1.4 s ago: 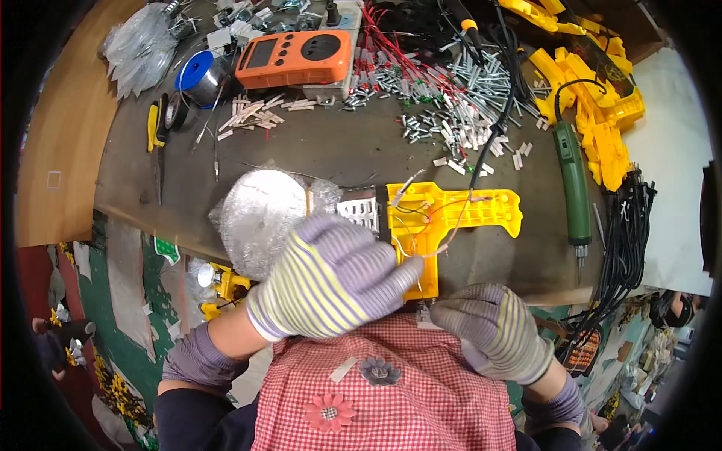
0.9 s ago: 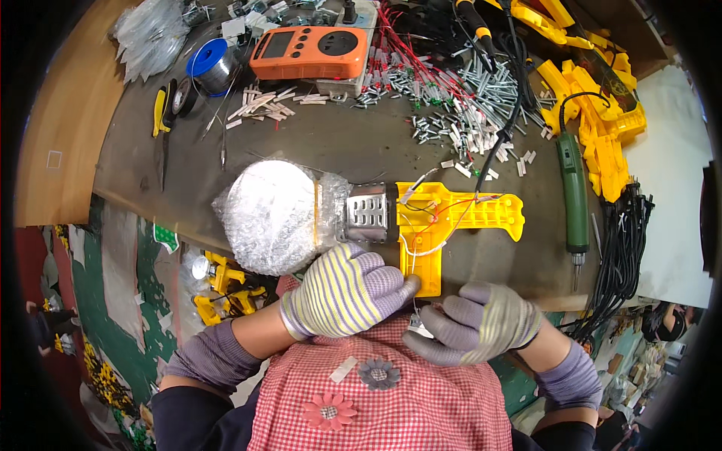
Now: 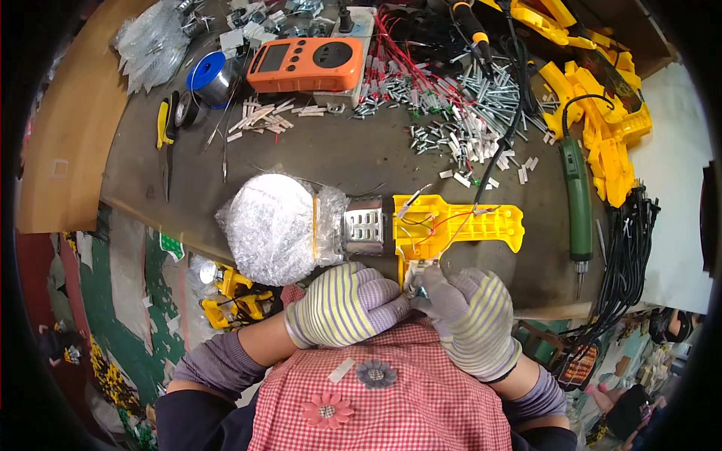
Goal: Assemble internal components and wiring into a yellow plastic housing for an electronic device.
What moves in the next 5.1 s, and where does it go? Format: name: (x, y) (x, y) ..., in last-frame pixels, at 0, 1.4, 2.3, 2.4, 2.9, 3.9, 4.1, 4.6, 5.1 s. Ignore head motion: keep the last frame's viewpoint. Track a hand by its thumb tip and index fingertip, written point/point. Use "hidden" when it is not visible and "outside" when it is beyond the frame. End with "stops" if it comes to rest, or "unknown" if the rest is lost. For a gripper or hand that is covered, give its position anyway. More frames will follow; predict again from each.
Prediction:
black and orange soldering iron: (467, 23) (523, 14) (526, 223) stops
thin solder wire strand: (322, 185) (234, 124) (265, 172) (267, 172) (266, 171) (272, 156) (271, 159) stops
left hand: (387, 318)/(407, 303) (349, 164)/(354, 151) (371, 267)/(401, 259) (372, 267)/(402, 258) (373, 269)/(407, 259) (399, 229)/(411, 212) (403, 217)/(412, 208) (399, 225)/(407, 213) (405, 246)/(403, 232)
right hand: (424, 298)/(431, 270) (527, 27)/(538, 13) (585, 200)/(566, 194) (584, 198)/(567, 192) (585, 198)/(565, 190) (583, 205)/(563, 197) (583, 205)/(563, 196) (593, 214)/(573, 199) (588, 215)/(576, 200)

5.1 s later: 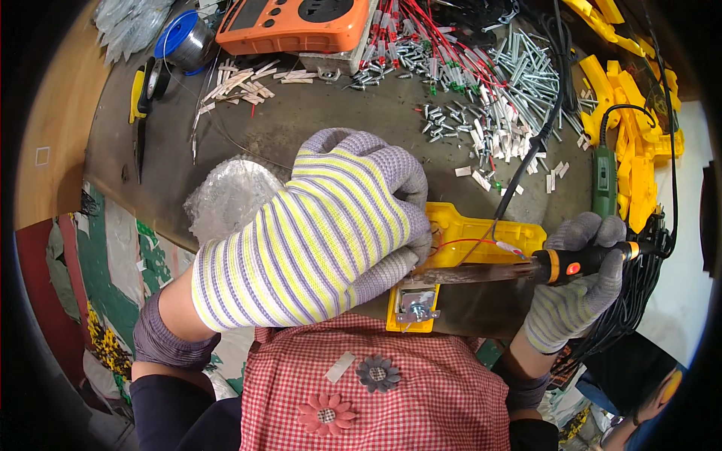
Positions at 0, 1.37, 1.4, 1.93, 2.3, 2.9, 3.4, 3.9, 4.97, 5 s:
thin solder wire strand: (243, 150) (244, 164) (253, 157) (252, 154) (276, 140) (273, 142) (261, 144) (361, 194) (234, 144) (232, 144)
left hand: (404, 261)/(404, 243) (394, 271)/(392, 256) (393, 274)/(391, 259) (398, 281)/(389, 257) (404, 271)/(397, 249) (400, 268)/(397, 248) (392, 274)/(401, 256) (319, 192)/(325, 181) (377, 271)/(390, 256) (377, 271)/(390, 256)
right hand: (619, 259)/(609, 235) (612, 258)/(595, 249) (611, 256)/(594, 247) (614, 257)/(592, 247) (610, 258)/(595, 250) (611, 257)/(594, 248) (609, 258)/(594, 251) (613, 261)/(594, 244) (602, 247)/(586, 237) (602, 246)/(585, 236)

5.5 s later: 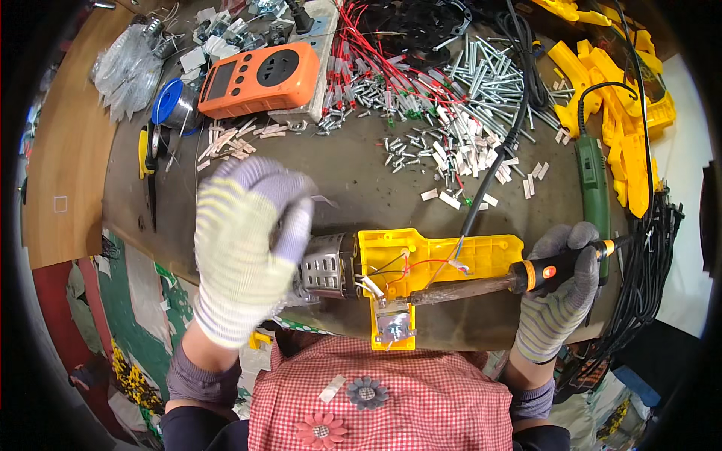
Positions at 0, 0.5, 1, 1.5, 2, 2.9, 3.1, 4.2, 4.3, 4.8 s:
black and orange soldering iron: (530, 275) (527, 276) (528, 279) (543, 282) (538, 280) (549, 284) (549, 286) (550, 287) (549, 287) (555, 279)
thin solder wire strand: (323, 200) (231, 225) stops
left hand: (298, 212)/(305, 196) (431, 270)/(460, 243) (389, 277)/(409, 229) (383, 279)/(401, 233) (388, 282)/(411, 239) (391, 287)/(422, 251) (392, 294)/(437, 246) (396, 290)/(421, 259) (396, 290)/(421, 259) (391, 282)/(419, 245)
right hand: (592, 248)/(576, 237) (589, 246)/(576, 237) (594, 263)/(577, 245) (606, 266)/(589, 250) (599, 258)/(585, 241) (608, 263)/(592, 249) (607, 261)/(590, 252) (611, 264)/(592, 255) (610, 264)/(592, 256) (609, 255)/(591, 242)

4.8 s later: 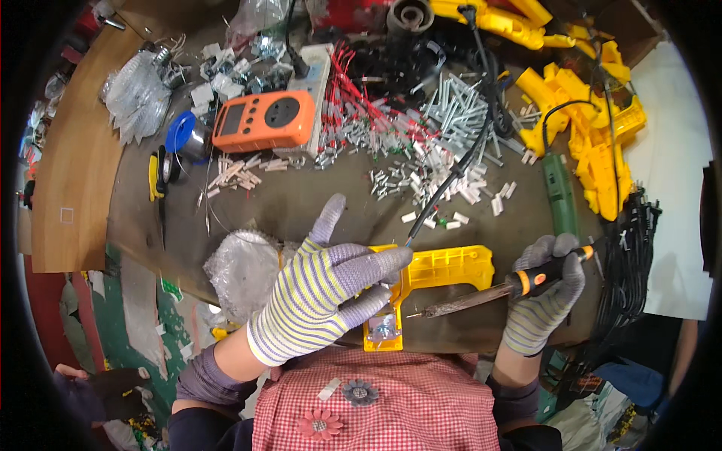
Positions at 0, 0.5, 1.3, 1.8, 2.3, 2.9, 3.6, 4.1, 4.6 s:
yellow lamp housing with bubble-wrapped head: (420, 268) (420, 268) (420, 268) (379, 266) (376, 267) (382, 271) (397, 273) stops
black and orange soldering iron: (525, 282) (487, 90) (420, 51) stops
black power cord with plug: (495, 107) (490, 126) (495, 107) (495, 103) (498, 103) (501, 107) (489, 110) stops
left hand: (379, 291)/(401, 257) (386, 295)/(412, 253) (385, 291)/(414, 253) (368, 342)/(394, 340) (376, 347)/(397, 337) (378, 351)/(398, 343) (355, 292)/(361, 275) (366, 308)/(369, 292) (366, 304)/(369, 295)
right hand: (574, 256)/(558, 248) (512, 132)/(511, 97) (425, 264)/(409, 236) (400, 292)/(395, 271) (393, 295)/(387, 285) (398, 307)/(392, 301) (386, 342)/(379, 329) (384, 348)/(378, 337) (384, 349)/(374, 337)

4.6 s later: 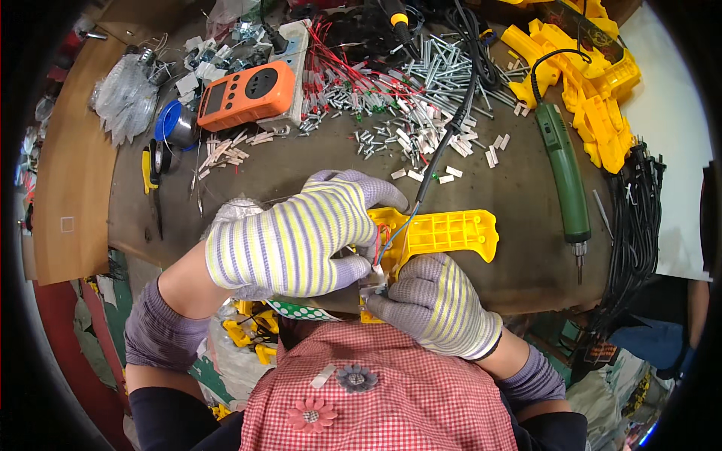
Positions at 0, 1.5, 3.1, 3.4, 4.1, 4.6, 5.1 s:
yellow lamp housing with bubble-wrapped head: (397, 237) (395, 237) (379, 233) (384, 235) (374, 244) stops
black power cord with plug: (476, 70) (476, 70) (396, 45) (391, 43) (387, 41) (388, 38) (350, 24)
left hand: (361, 268)/(364, 259) (365, 299)/(361, 279) (364, 316)/(380, 298) (358, 323)/(357, 307) (358, 306)/(349, 282) (345, 306)/(353, 297) (344, 315)/(352, 295)
right hand: (386, 318)/(374, 304) (436, 272)/(423, 256) (260, 74)/(264, 70) (251, 76)/(250, 73) (251, 82)/(244, 72) (243, 77)/(238, 69) (329, 226)/(311, 209)

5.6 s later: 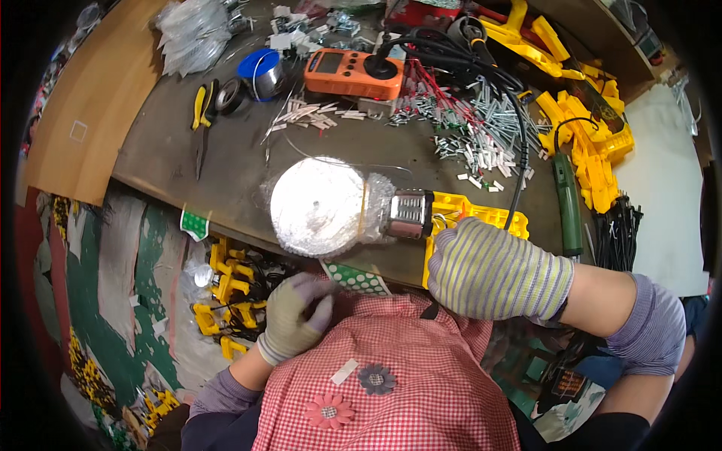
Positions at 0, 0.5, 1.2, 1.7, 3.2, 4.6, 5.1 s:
yellow lamp housing with bubble-wrapped head: (453, 211) (453, 211) (453, 211) (453, 211) (453, 211) (446, 233) (437, 231)
black power cord with plug: (463, 59) (463, 59) (463, 59) (463, 59) (573, 136) (540, 192) (544, 187)
left hand: (329, 300)/(332, 286) (347, 288)/(352, 271) (352, 304)/(356, 286) (340, 313)/(334, 307) (373, 262)/(410, 202) (424, 278)/(439, 257) (417, 241)/(430, 231)
right hand: (450, 289)/(456, 273) (456, 266)/(466, 273) (364, 307)/(370, 298) (434, 306)/(434, 296) (538, 146)/(536, 110) (501, 274)/(503, 257) (486, 259)/(496, 232)

